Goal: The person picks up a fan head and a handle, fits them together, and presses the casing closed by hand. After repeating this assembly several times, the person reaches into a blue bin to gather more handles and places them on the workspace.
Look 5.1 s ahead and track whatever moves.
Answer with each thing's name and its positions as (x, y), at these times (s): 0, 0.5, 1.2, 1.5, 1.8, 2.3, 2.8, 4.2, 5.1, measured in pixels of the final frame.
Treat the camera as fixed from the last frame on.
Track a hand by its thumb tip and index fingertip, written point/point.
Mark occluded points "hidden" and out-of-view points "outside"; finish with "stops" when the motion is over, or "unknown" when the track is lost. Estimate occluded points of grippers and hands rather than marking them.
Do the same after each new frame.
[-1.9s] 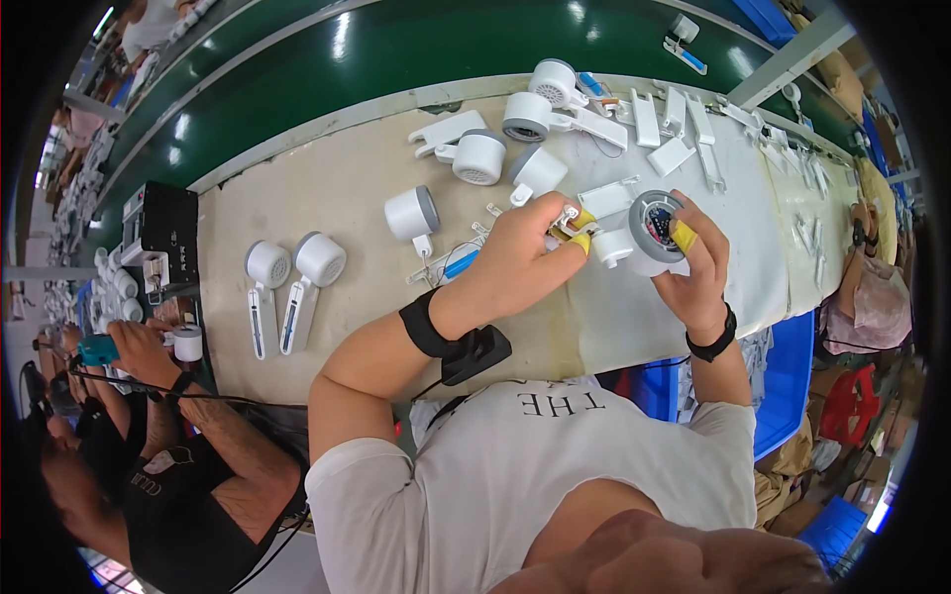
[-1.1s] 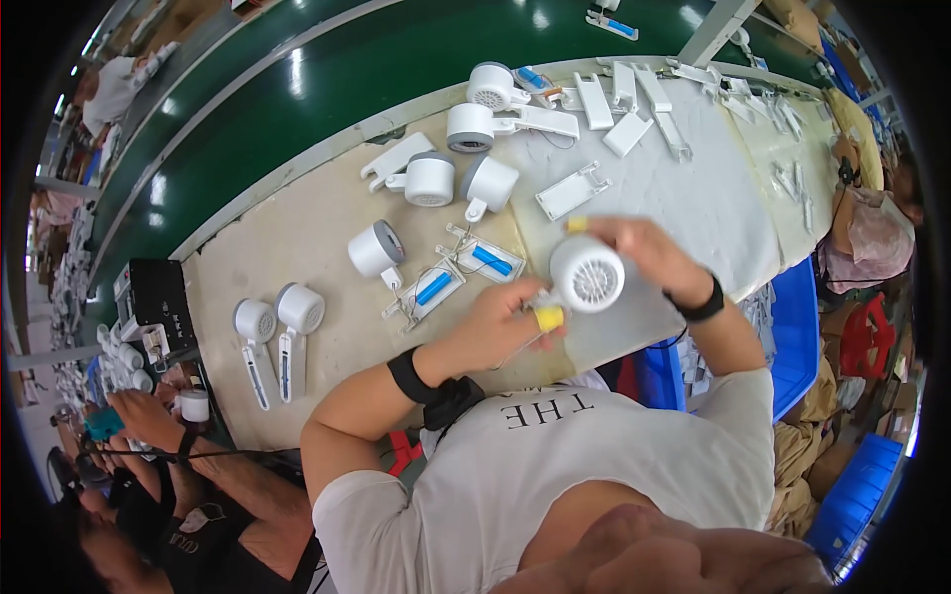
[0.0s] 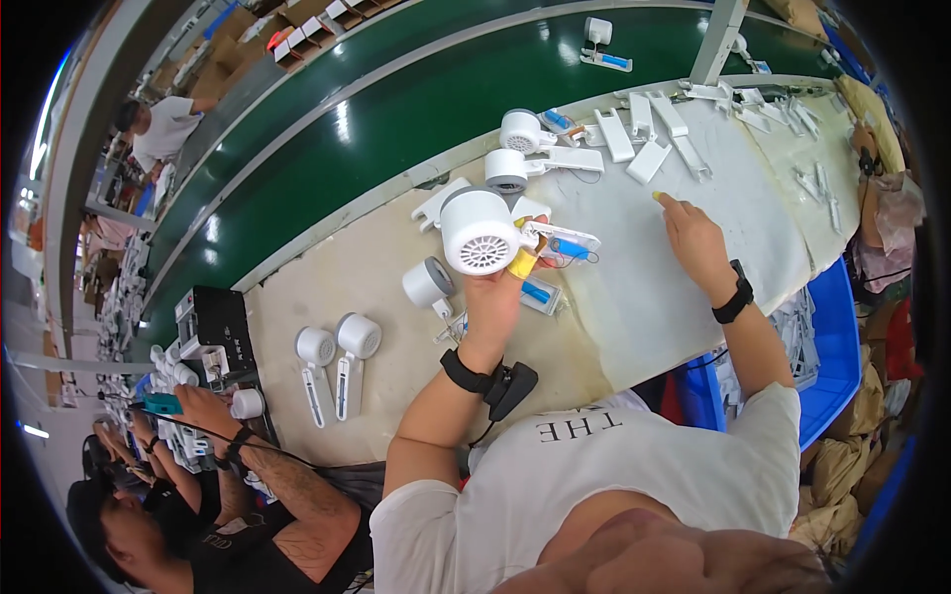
white handheld fan with blue battery: (498, 235) (482, 228) (498, 247) (497, 248) (490, 240) (524, 225) (451, 261) (454, 250) (440, 255)
white handle cover: hidden hidden (569, 266) (559, 261) (560, 254) (594, 284) (528, 294) (520, 269) (628, 299)
left hand: (526, 248)/(526, 215) (509, 247)/(520, 216) (528, 260)/(514, 227) (530, 260)/(520, 231) (532, 244)/(521, 218) (573, 266)/(559, 215) (492, 273)/(481, 236) (461, 247)/(490, 229) (470, 250)/(479, 219)
right hand: (664, 233)/(663, 201) (689, 225)/(701, 192) (572, 278)/(566, 226) (561, 275)/(554, 222) (556, 275)/(565, 213) (607, 311)/(619, 288) (564, 306)/(581, 296) (529, 305)/(547, 265) (593, 290)/(612, 260)

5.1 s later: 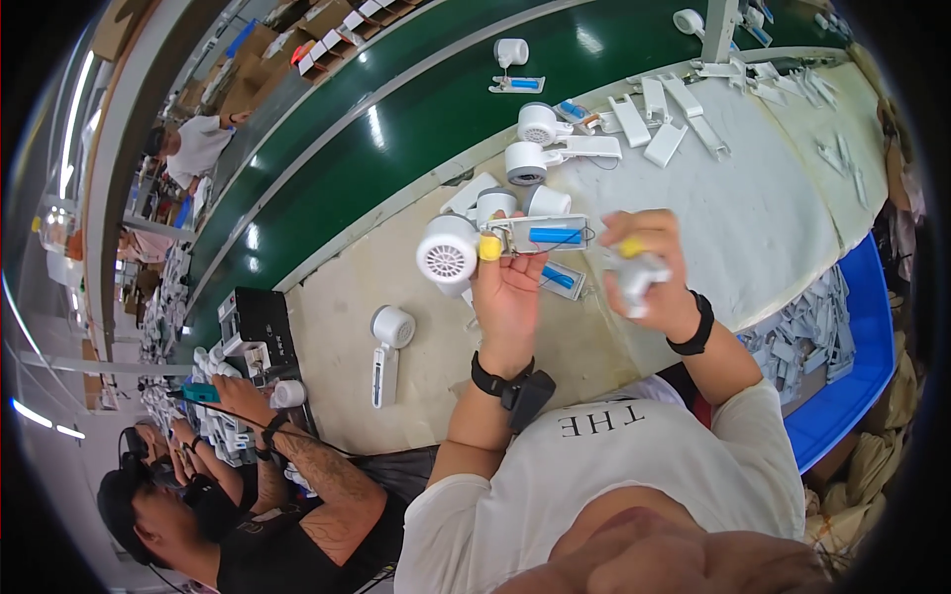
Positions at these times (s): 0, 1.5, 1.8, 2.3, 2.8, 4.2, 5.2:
white handheld fan with blue battery: (464, 247) (495, 258) (499, 262) (481, 267) (488, 264) (462, 260) (376, 311)
white handle cover: (639, 278) (568, 247) (559, 250) (546, 253) (543, 252) (555, 266) (371, 366)
left hand: (490, 241)/(499, 212) (524, 246)/(525, 214) (533, 252)/(529, 222) (516, 251)/(515, 218) (520, 254)/(517, 220) (502, 258)/(509, 225) (371, 327)/(348, 324)
right hand: (610, 273)/(623, 241) (602, 258)/(576, 215) (597, 258)/(569, 213) (585, 260)/(562, 216) (581, 259)/(557, 214) (581, 285)/(599, 275) (813, 279)/(818, 271)

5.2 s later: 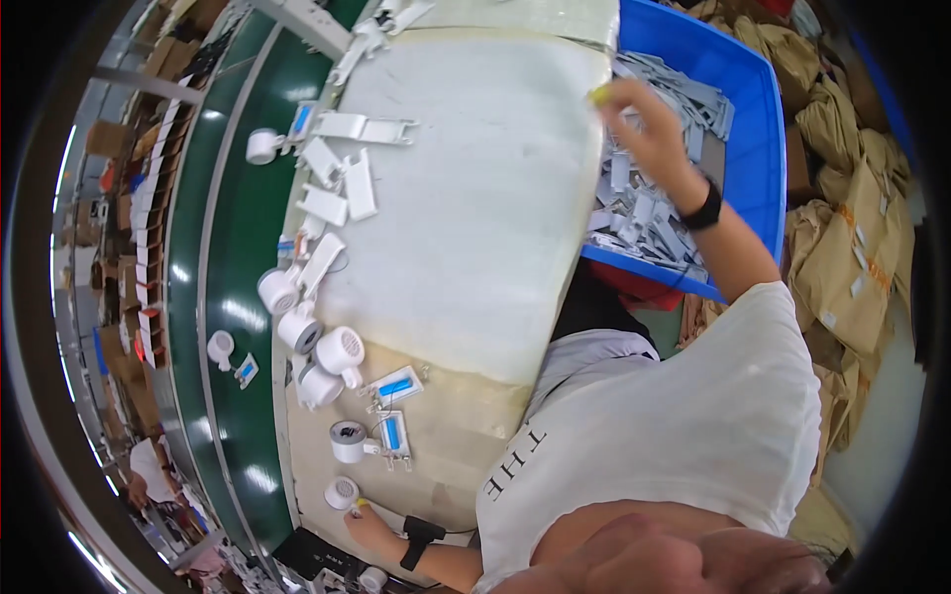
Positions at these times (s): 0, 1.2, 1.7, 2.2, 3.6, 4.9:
bunch of white handle covers: (642, 193) (625, 147) (655, 138) (488, 15) (388, 121) (388, 121)
bunch of white handle covers: hidden hidden hidden (643, 219) (643, 198) (422, 135)
left hand: (358, 499)/(346, 508) (600, 140)/(582, 147) (661, 120)/(646, 116) (512, 32)/(465, 25) (622, 171)/(578, 181) (428, 160)/(377, 157)
right hand: (606, 122)/(603, 108) (623, 125)/(638, 124) (660, 110)/(650, 121) (492, 12)/(484, 6) (651, 164)/(660, 166) (437, 130)/(424, 97)

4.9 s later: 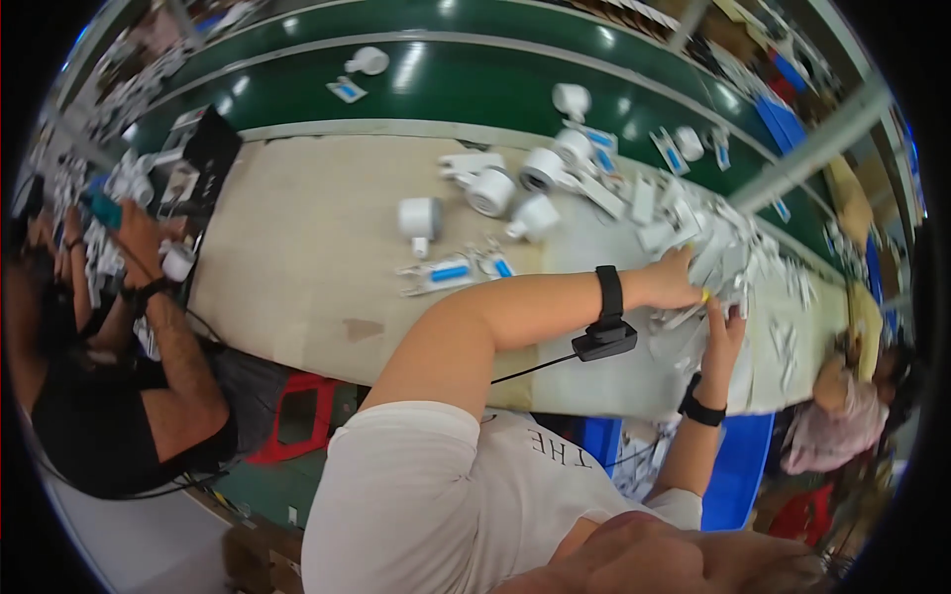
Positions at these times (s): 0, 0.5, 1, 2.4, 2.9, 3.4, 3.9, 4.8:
bunch of white handle covers: (707, 290) (694, 258) stops
white handheld fan with blue battery: (364, 64) (346, 70) (356, 73) (534, 183) (576, 270) (591, 248) (579, 251) (521, 193)
white handheld fan with blue battery: (572, 105) (572, 105) (578, 86) hidden hidden hidden hidden (593, 252)
left hand: (700, 299)/(685, 251) (364, 81)/(345, 88) (341, 97)/(332, 99) (451, 195)/(493, 162) (506, 273)/(538, 264) (520, 242)/(534, 233) (522, 265)/(522, 239) (498, 222)/(515, 225)
right hand: (717, 304)/(727, 288) (633, 185)/(635, 163) (564, 87)/(566, 56) (537, 239)/(566, 155) (587, 295)/(601, 227) (596, 247)/(613, 241) (598, 260)/(606, 237) (593, 213)/(587, 182)

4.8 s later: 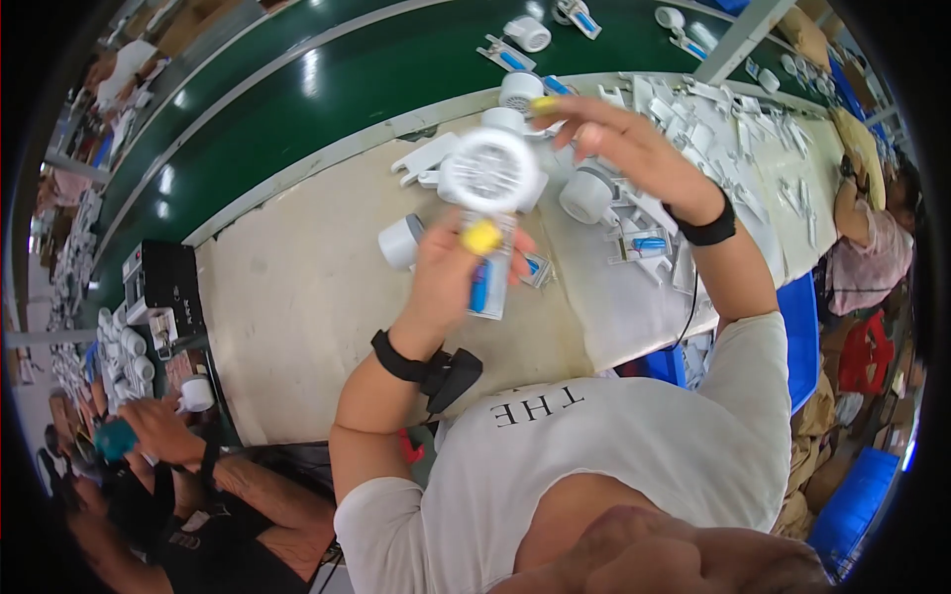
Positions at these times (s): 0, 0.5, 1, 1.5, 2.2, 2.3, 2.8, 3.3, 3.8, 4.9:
white handheld fan with blue battery: (489, 184) (417, 165) (405, 194) (407, 212) (342, 241) (330, 250) (274, 200) (278, 299) (198, 371) (198, 371)
white handle cover: hidden hidden (631, 157) (479, 229) (455, 237) (452, 239) (378, 219) (316, 287) (264, 355) hidden
white handheld fan with blue battery: (523, 36) (523, 36) (523, 36) (523, 36) (523, 36) (523, 36) (523, 36) (429, 55) (457, 156) (552, 172)
left hand: (480, 227)/(498, 216) (438, 204)/(455, 178) (442, 206)/(455, 182) (444, 221)/(437, 189) (401, 240)/(394, 198) (392, 249)/(388, 197) (316, 216)/(313, 194) (279, 312)/(253, 296) (394, 167)/(458, 168) (494, 226)/(481, 197)
right hand: (575, 170)/(553, 136) (639, 210)/(642, 179) (629, 203)/(636, 149) (499, 245)/(477, 191) (493, 258)/(487, 225) (493, 267)/(491, 236) (434, 231)/(442, 203) (450, 55)/(427, 34) (498, 148)/(457, 102) (575, 172)/(573, 175)

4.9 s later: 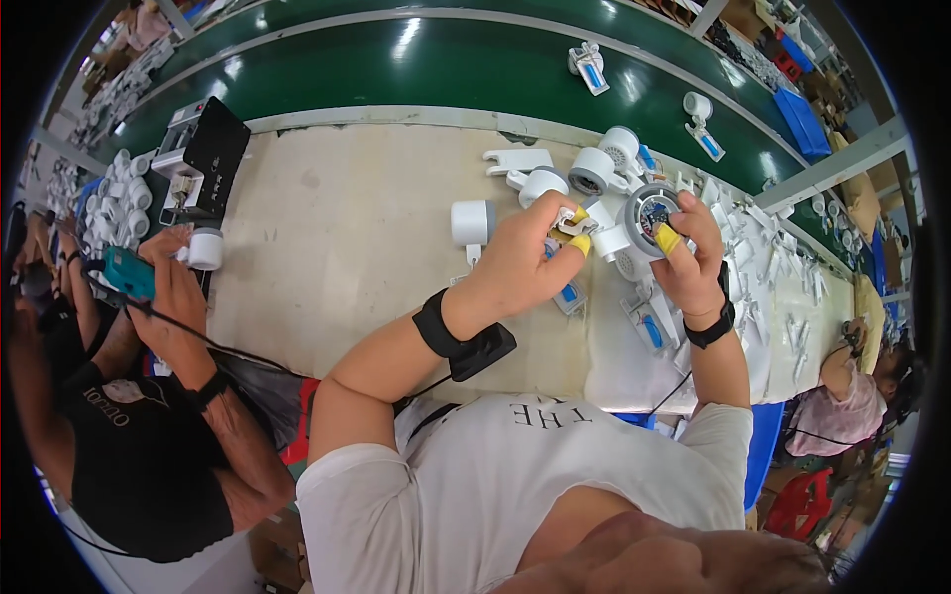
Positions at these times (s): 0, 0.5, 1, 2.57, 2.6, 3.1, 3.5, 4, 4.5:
white handheld fan with blue battery: (643, 224) (634, 248) (661, 242) (539, 199) (540, 197) (515, 195) (519, 200) (507, 195) (463, 166)
white handle cover: hidden hidden hidden (547, 389) (547, 389) (614, 321) (579, 255) (559, 240) (561, 231)
left hand: (574, 246)/(573, 217) (576, 274)/(572, 241) (583, 275)/(584, 262) (538, 222)/(550, 203) (540, 223)/(552, 204) (528, 216)/(540, 201) (532, 220)/(541, 206) (536, 222)/(529, 189) (527, 193)/(523, 157)
right hand: (650, 234)/(656, 234) (648, 273)/(643, 206) (640, 269)/(624, 215) (572, 379)/(581, 357) (567, 383)/(572, 363) (613, 308)/(597, 284) (573, 284)/(591, 233) (555, 253)/(583, 199) (571, 272)/(577, 256)

